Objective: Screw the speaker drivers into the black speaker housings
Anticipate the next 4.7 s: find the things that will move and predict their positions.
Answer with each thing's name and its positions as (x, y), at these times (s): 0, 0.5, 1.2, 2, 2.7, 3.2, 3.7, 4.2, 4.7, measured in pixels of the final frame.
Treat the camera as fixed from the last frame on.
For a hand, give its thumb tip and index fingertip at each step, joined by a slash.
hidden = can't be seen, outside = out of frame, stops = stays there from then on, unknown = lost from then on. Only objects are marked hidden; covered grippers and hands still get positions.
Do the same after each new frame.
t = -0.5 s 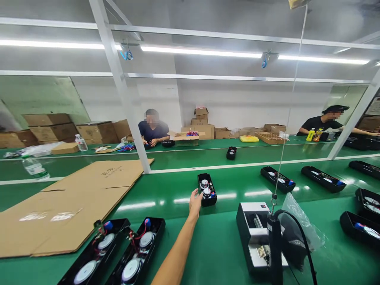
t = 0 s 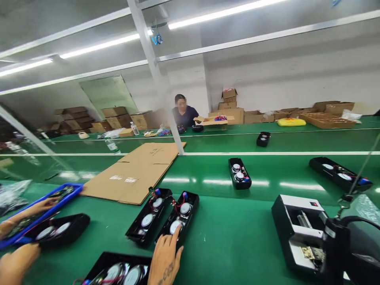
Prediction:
black speaker housing with two drivers: (179, 220) (227, 262) outside (250, 284) outside outside (250, 262) stops

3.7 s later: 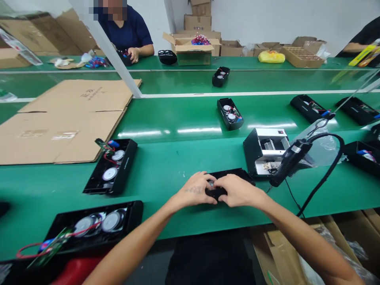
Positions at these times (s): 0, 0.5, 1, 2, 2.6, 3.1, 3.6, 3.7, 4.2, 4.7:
black speaker housing with two drivers: (222, 184) (219, 184) (221, 184) (223, 195) stops
black electric screwdriver: (290, 162) (290, 162) (290, 162) (346, 161) (343, 161) (318, 164) (307, 207) (305, 206) (296, 227) (319, 200)
left hand: (214, 204)/(211, 199) (216, 198)/(206, 193) (215, 204)/(209, 199) (217, 213)/(211, 210) (217, 213)/(210, 209) (217, 212)/(211, 209) stops
right hand: (220, 199)/(214, 193) (218, 195)/(215, 188) (221, 195)/(214, 185) (304, 152)/(318, 152) (299, 153)/(312, 153) (282, 164)/(292, 158) (264, 200)/(275, 189) (262, 199)/(272, 188) (251, 209)/(261, 207) (275, 186)/(291, 180)

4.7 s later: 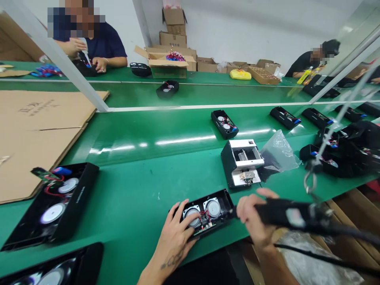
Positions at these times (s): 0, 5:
black speaker housing with two drivers: (204, 214) (195, 129)
black electric screwdriver: (282, 214) (261, 173)
left hand: (200, 236)/(194, 233) (177, 255)/(187, 249)
right hand: (248, 201)/(261, 193) (208, 243)/(202, 211)

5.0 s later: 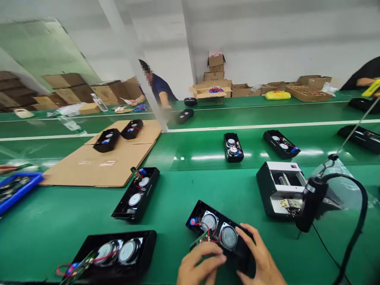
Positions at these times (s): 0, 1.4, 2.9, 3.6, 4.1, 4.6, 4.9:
black speaker housing with two drivers: (220, 235) (242, 242) (235, 221) stops
left hand: (215, 262)/(224, 260) (230, 263)/(231, 255) (237, 236)/(222, 224) (234, 236)/(224, 224) stops
right hand: (242, 269)/(237, 229) (249, 264)/(237, 266) (237, 232)/(232, 222) (237, 225)/(233, 223) (235, 238)/(232, 224) stops

